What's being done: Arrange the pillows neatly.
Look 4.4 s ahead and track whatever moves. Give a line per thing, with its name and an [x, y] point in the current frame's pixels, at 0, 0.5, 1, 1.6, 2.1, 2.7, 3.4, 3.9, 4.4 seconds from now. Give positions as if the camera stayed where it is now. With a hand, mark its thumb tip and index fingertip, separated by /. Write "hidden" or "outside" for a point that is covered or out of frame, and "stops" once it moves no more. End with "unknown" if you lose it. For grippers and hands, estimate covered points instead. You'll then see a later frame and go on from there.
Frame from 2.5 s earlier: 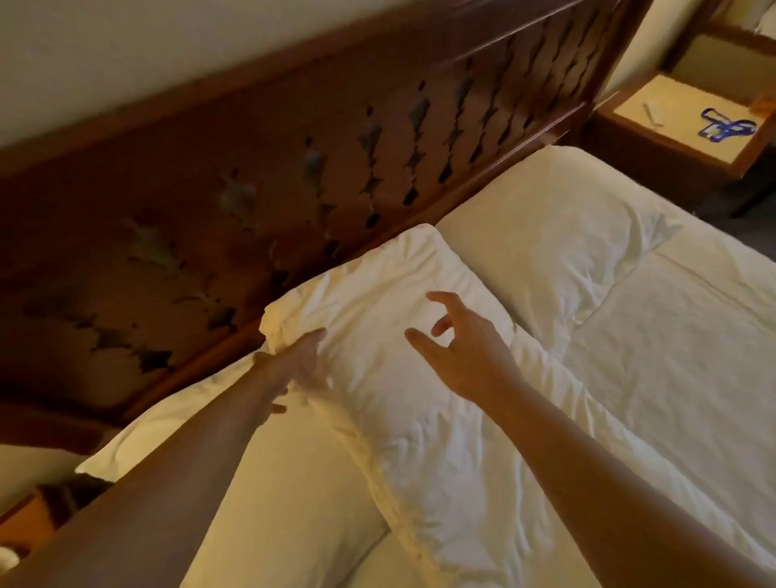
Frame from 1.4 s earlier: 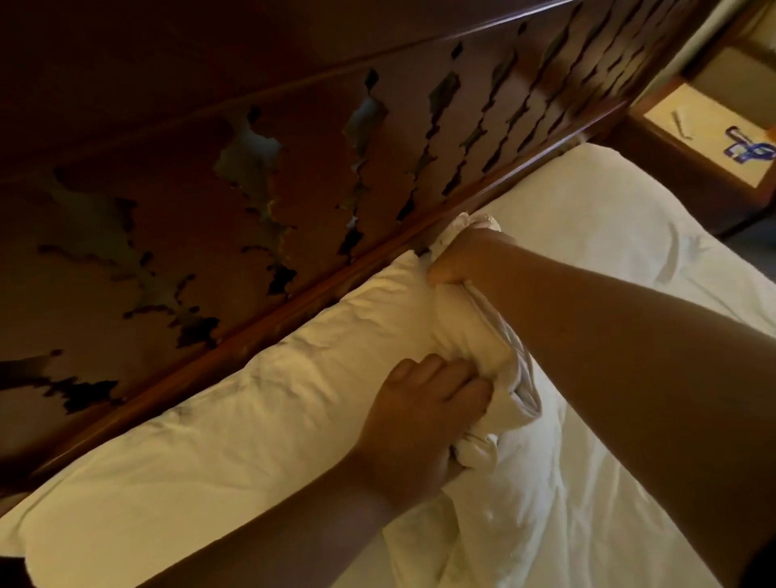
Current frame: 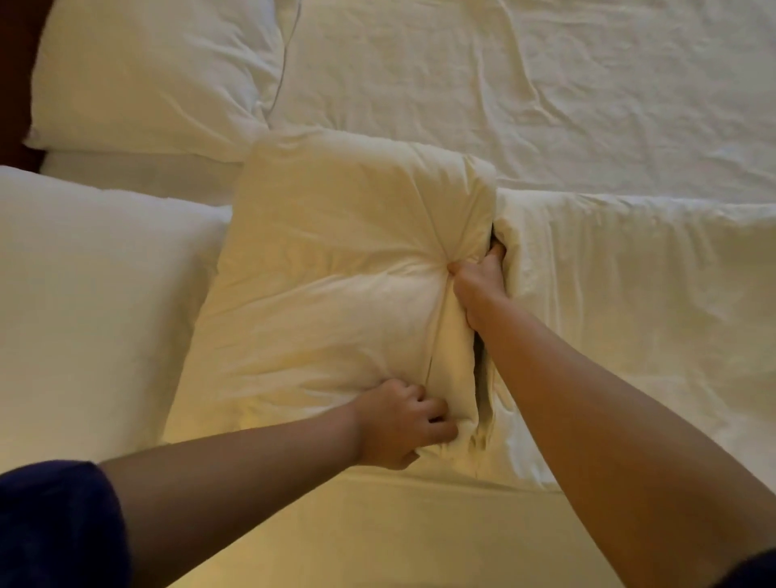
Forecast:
folded white duvet: [455, 315] [413, 302] [412, 291] [401, 317] [407, 306] [403, 315] [402, 312] [406, 300] [402, 299]
left hand: [402, 455]/[437, 430] [318, 316]/[301, 258] [340, 329]/[321, 282] [354, 364]/[339, 318] [379, 223]/[378, 176] [371, 200]/[370, 195] [330, 207]/[317, 164] [348, 271]/[333, 229] [307, 297]/[294, 262]
right hand: [451, 262]/[493, 235] [332, 344]/[368, 286] [364, 355]/[389, 300] [366, 367]/[377, 324] [381, 214]/[406, 163] [382, 197]/[409, 174] [423, 221]/[470, 184] [342, 290]/[355, 252] [330, 305]/[359, 264]

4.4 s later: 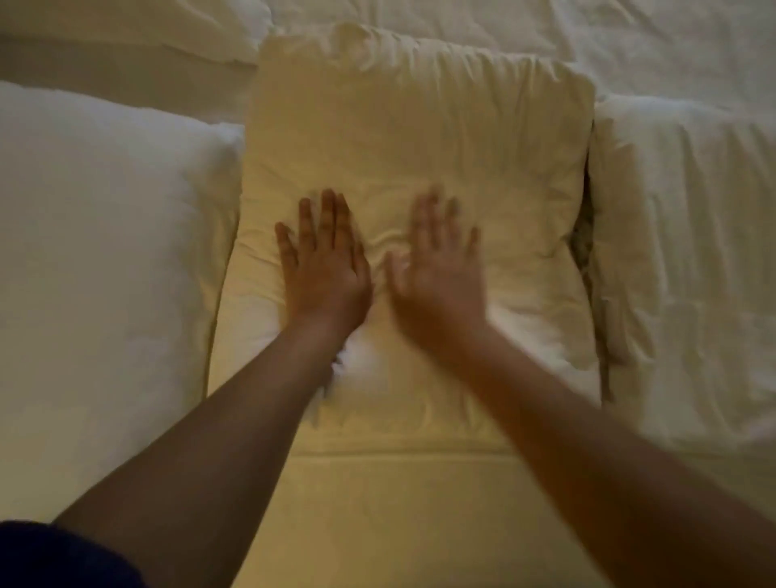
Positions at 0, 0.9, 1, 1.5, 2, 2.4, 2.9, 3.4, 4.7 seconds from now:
folded white duvet: [485, 242] [484, 238] [479, 243] [488, 260] [464, 274] [473, 263] [534, 273] outside outside
left hand: [355, 244]/[333, 198] [365, 338]/[340, 280] [360, 336]/[333, 280] [399, 166]/[357, 108] [349, 143]/[313, 85] [315, 149]/[252, 93] [332, 76]/[310, 148] outside outside
right hand: [394, 253]/[426, 198] [402, 362]/[416, 304] [436, 361]/[463, 301] [410, 143]/[435, 72] [449, 126]/[511, 76] [487, 132]/[541, 97] [451, 218]/[486, 151] unknown

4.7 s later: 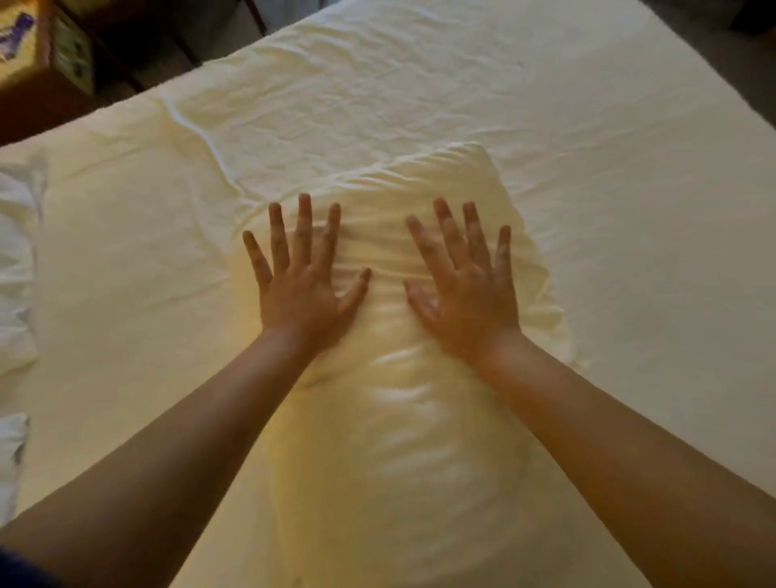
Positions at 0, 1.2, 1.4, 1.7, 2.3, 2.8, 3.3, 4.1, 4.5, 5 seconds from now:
folded white duvet: [418, 364] [413, 347] [402, 346] [402, 323] [405, 339] [405, 362] [411, 358] [422, 363] [402, 340] [392, 337]
left hand: [366, 271]/[331, 207] [379, 302]/[367, 261] [393, 377]/[376, 332] [403, 380]/[383, 339] [432, 460]/[397, 393] [357, 259]/[333, 217] [379, 259]/[357, 221] [347, 261]/[300, 243] [374, 345]/[339, 304] [396, 398]/[341, 358]
right hand: [410, 283]/[418, 221] [392, 313]/[423, 263] [402, 382]/[432, 326] [413, 386]/[437, 340] [477, 405]/[510, 352] [358, 250]/[380, 197] [401, 239]/[432, 193] [426, 221]/[462, 188] [391, 317]/[425, 256] [408, 374]/[455, 318]

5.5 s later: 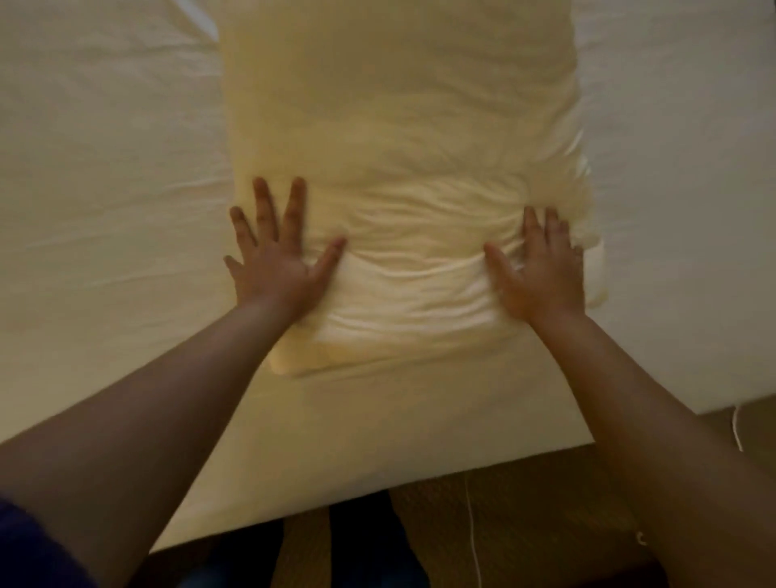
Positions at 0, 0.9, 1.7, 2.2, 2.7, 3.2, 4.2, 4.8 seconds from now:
white pillow: hidden outside outside outside outside [10, 343] [56, 329] [81, 314]
left hand: [343, 241]/[298, 184] outside outside outside outside outside outside outside
right hand: [489, 246]/[530, 210] outside outside outside outside [83, 247]/[126, 186] [13, 202]/[29, 130] [23, 122]/[73, 66]

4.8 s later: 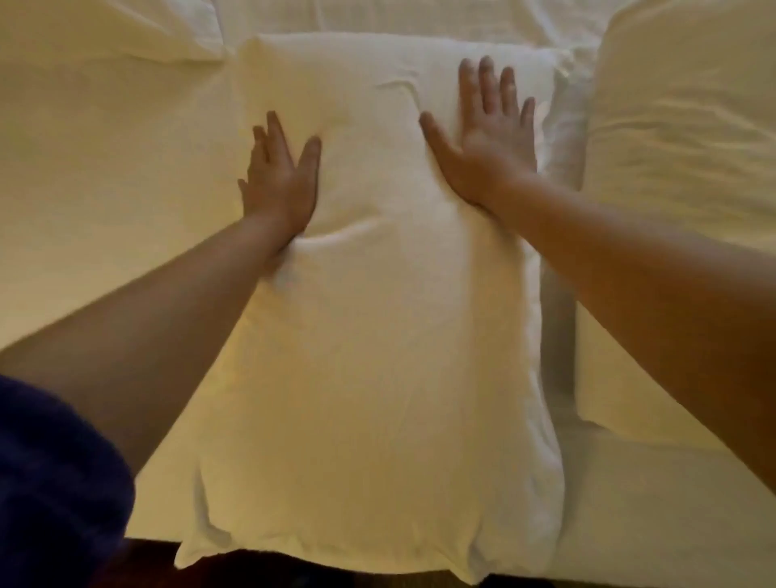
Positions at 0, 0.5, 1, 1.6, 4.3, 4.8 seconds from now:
white pillow: [382, 303] [393, 282] [401, 270] [500, 176] stops
left hand: [314, 140]/[268, 121] [312, 308]/[280, 261] [404, 455]/[379, 367] [414, 310]/[394, 297] unknown
right hand: [430, 115]/[473, 65] [465, 338]/[482, 266] [405, 471]/[435, 373] [601, 412]/[564, 371] unknown

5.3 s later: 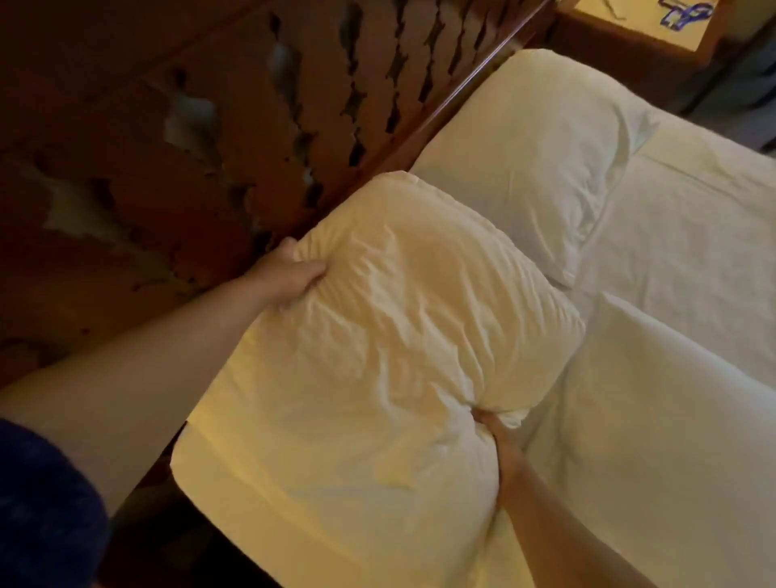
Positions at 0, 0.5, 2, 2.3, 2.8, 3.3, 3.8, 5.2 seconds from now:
folded white duvet: [382, 376] [401, 370] [403, 351] [419, 354] [413, 340] [407, 349] [403, 338] [415, 367]
left hand: [333, 260]/[304, 251] [358, 245]/[329, 233] [415, 251]/[409, 207] [424, 268]/[416, 227] [384, 367]/[369, 321] [328, 429]/[296, 370] [340, 381]/[304, 340] [412, 278]/[401, 232]
right hand: [465, 407]/[455, 413] [515, 381]/[480, 385] [421, 282]/[456, 243] [452, 309]/[493, 274] [378, 401]/[408, 355] [381, 497]/[417, 426] [393, 457]/[425, 407] [491, 305]/[544, 297]

